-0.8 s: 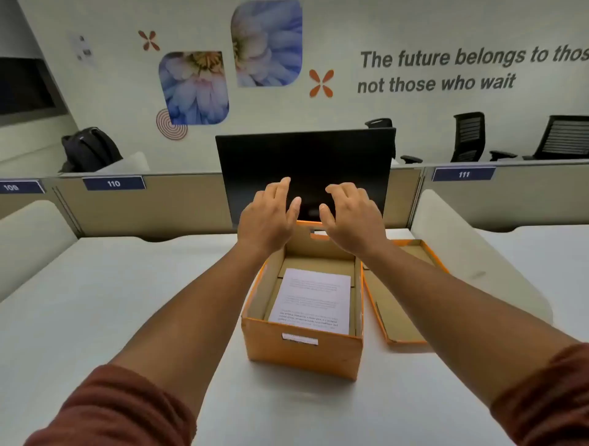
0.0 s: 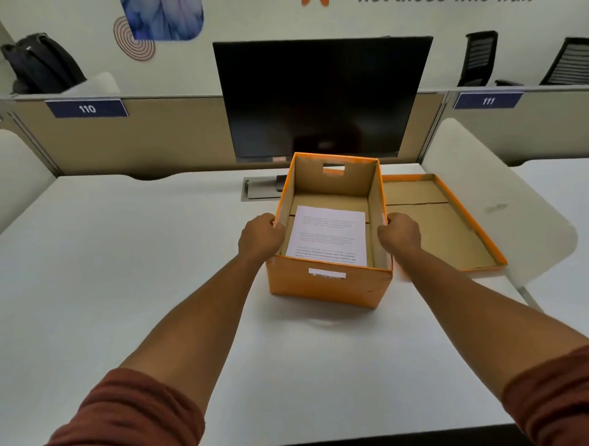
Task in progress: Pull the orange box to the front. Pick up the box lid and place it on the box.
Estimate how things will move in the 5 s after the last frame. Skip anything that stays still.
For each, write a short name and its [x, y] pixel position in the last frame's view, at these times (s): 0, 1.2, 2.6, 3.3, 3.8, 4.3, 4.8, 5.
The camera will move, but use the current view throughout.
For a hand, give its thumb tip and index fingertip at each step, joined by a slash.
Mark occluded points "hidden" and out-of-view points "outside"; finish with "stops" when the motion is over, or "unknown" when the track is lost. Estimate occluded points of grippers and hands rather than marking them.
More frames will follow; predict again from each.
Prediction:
orange cardboard box: [329, 235] [272, 326] stops
orange box lid: [437, 223] [437, 223] [431, 203] [375, 120] [321, 110] [277, 191] [272, 228] [268, 235]
left hand: [278, 222]/[277, 226] [233, 221]/[231, 233] [391, 214]/[385, 212] [339, 191]/[345, 215] [259, 193]/[274, 199] [200, 227]/[218, 238] [207, 240]/[209, 252] [205, 250]/[203, 265]
right hand: [385, 231]/[385, 232] [337, 232]/[345, 227] [412, 239]/[413, 242] [430, 148]/[429, 138] [438, 145]/[425, 125] [349, 229]/[341, 232] [340, 253]/[336, 262] [337, 255]/[333, 265]

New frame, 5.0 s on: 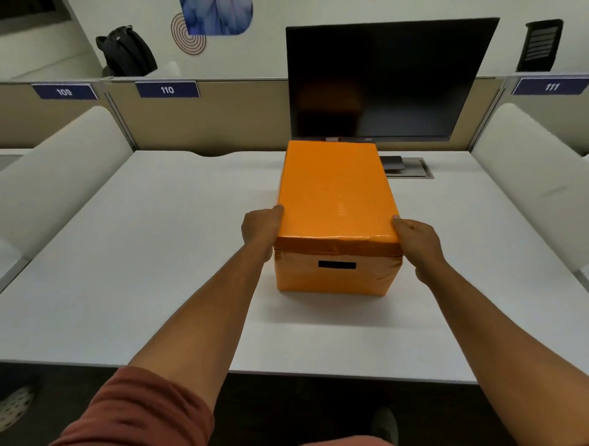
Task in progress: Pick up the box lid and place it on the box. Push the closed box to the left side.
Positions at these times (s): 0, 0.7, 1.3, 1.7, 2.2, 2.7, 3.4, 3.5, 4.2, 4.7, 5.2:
orange cardboard box: [335, 273] [335, 273] [335, 273] [335, 273] [335, 273] [336, 272] [247, 246] [216, 247] [86, 231] [75, 223] [64, 222]
orange box lid: [336, 193] [335, 201] [336, 196] [334, 195] [336, 195] [335, 194] [233, 170] [204, 172] [86, 164] [79, 160] [64, 160]
left hand: [279, 204]/[278, 216] [281, 215]/[271, 224] [306, 187]/[293, 172] [306, 172]/[294, 167] [297, 171]/[287, 157] [285, 185]/[285, 205] [183, 177]/[188, 188] [158, 175]/[164, 187] [58, 176]/[67, 184] [65, 169]/[60, 160] [76, 171]/[69, 163]
right hand: [397, 215]/[392, 225] [396, 225]/[391, 226] [360, 192]/[368, 181] [346, 173]/[353, 168] [358, 164]/[359, 159] [383, 186]/[377, 198] [285, 161]/[285, 165] [261, 162]/[264, 168] [157, 162]/[165, 168] [144, 162]/[152, 168] [121, 157]/[140, 159]

